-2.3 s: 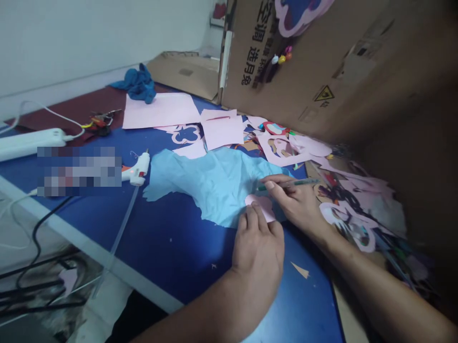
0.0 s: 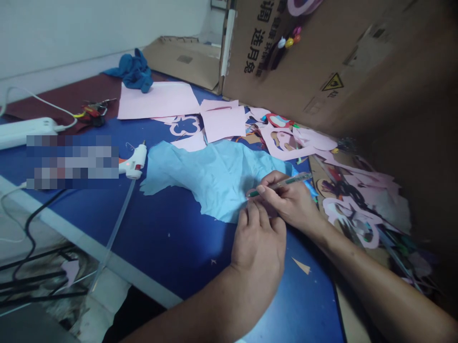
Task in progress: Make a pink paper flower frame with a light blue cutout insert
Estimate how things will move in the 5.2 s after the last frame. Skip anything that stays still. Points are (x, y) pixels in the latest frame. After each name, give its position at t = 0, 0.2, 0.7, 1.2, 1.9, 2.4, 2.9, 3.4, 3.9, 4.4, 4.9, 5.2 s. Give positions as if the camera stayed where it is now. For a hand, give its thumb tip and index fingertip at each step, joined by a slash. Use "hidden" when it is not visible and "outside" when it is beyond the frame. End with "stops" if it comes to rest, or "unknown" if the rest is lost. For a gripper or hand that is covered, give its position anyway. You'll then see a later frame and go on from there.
green and clear pen: (280, 184) (279, 183) (280, 184) (280, 185) (279, 181) (278, 181) (281, 178) (284, 176) (286, 175) stops
left hand: (275, 232)/(270, 209) (274, 231)/(271, 209) (276, 231)/(269, 210) (276, 232)/(269, 211) (275, 232)/(268, 215) (276, 232)/(268, 214) (277, 234)/(268, 216) (276, 233)/(268, 217) (277, 234)/(267, 221) stops
right hand: (256, 187)/(254, 200) (257, 185)/(258, 201) (258, 186)/(258, 203) (257, 188)/(258, 206) (259, 184)/(263, 201) (258, 183)/(264, 200) (262, 178)/(272, 199) (265, 176)/(276, 198) (268, 176)/(279, 196) (270, 176)/(277, 192) (269, 176)/(278, 196) (270, 177)/(281, 199)

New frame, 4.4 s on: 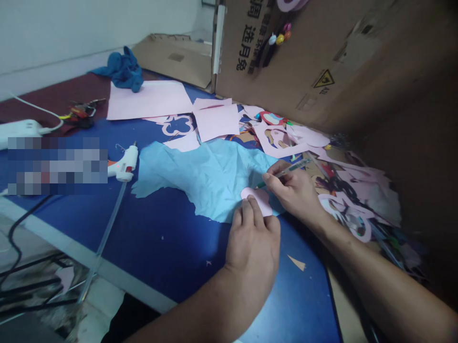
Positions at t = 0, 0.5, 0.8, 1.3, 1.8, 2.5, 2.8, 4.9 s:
green and clear pen: (283, 172) (282, 173) (281, 174) (284, 172) (297, 163) (292, 219) (279, 216) (313, 236)
left hand: (271, 233)/(263, 220) (269, 232)/(262, 221) (271, 232)/(262, 220) (270, 232)/(262, 221) (271, 233)/(262, 221) (258, 212)/(262, 205) (260, 207)/(254, 206) unknown
right hand: (264, 174)/(271, 191) (262, 175)/(272, 194) (264, 176)/(275, 198) (267, 174)/(272, 186) (274, 163)/(273, 173) (278, 211)/(275, 214) (274, 215)/(268, 216) (285, 220)/(275, 213)

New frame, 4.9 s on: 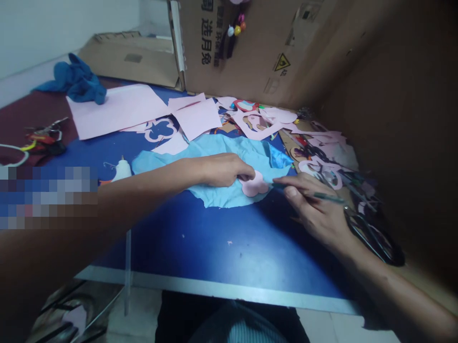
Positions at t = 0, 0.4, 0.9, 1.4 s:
green and clear pen: (306, 192) (274, 185) stops
right hand: (283, 188)/(273, 185) (254, 184)/(257, 188) (250, 182)/(252, 184) (252, 182)/(256, 187)

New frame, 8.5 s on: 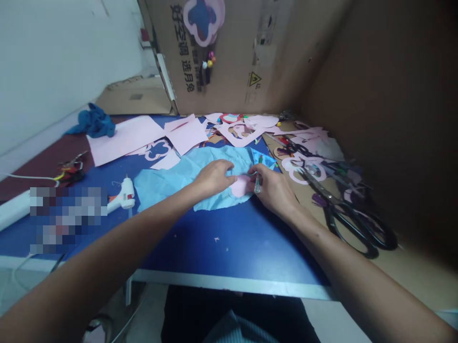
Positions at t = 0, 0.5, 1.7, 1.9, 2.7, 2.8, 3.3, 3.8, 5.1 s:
green and clear pen: (257, 179) (308, 154) (272, 173) (277, 172) (292, 168) (294, 168) (301, 166) (286, 229) (275, 228)
pink paper flower template: (243, 186) (276, 143) (238, 163) (242, 163) (253, 134) (252, 127) (255, 134) stops
left hand: (233, 176)/(234, 168) (222, 163)/(225, 156) (239, 169)/(230, 150) (241, 170)/(232, 168) (220, 164)/(220, 164) (220, 164)/(220, 164) (213, 162)/(214, 158) (216, 164)/(216, 159) (217, 161)/(220, 165)
right hand: (253, 183)/(248, 175) (287, 155)/(289, 145) (255, 172)/(251, 163) (253, 172)/(253, 163) (258, 131)/(260, 124) (261, 129)/(262, 123) (301, 164)/(286, 152) (287, 221)/(275, 221) unknown

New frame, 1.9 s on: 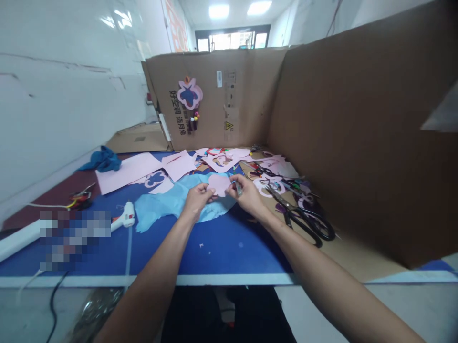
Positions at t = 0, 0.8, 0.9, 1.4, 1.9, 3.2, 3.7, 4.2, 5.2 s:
green and clear pen: (238, 188) (250, 185) (251, 185) (257, 183) (248, 228) (240, 227) stops
pink paper flower template: (220, 185) (231, 163) (230, 159) (233, 164) stops
small black scissors: (263, 171) (263, 171) (263, 171) (263, 171) (263, 171) (263, 171) hidden hidden (255, 210)
left hand: (218, 189)/(213, 189) (205, 187)/(204, 187) (205, 187)/(205, 186) (199, 185)/(200, 183) (201, 186)/(202, 183) (202, 184)/(204, 187) (200, 184)/(203, 187) (199, 184)/(202, 186) (232, 210)/(231, 208)
right hand: (227, 190)/(227, 184) (234, 161)/(235, 156) (236, 160)/(236, 155) (262, 183)/(252, 175) (255, 226)/(248, 228) unknown

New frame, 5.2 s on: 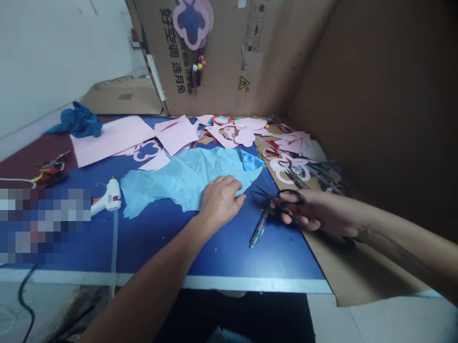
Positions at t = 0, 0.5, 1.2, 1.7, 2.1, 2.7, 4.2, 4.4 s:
small black scissors: (279, 202) (273, 197) (264, 200) (257, 196) (252, 192) (251, 193) (249, 190) (248, 189)
left hand: (242, 195)/(241, 193) (241, 192)/(239, 190) (235, 189)/(237, 193) stops
right hand: (276, 196)/(276, 208) (273, 189)/(268, 201) (265, 191)/(258, 204) (257, 187)/(252, 200) (253, 185)/(249, 197) (249, 188)/(253, 202) (245, 183)/(248, 196) (245, 184)/(249, 195)

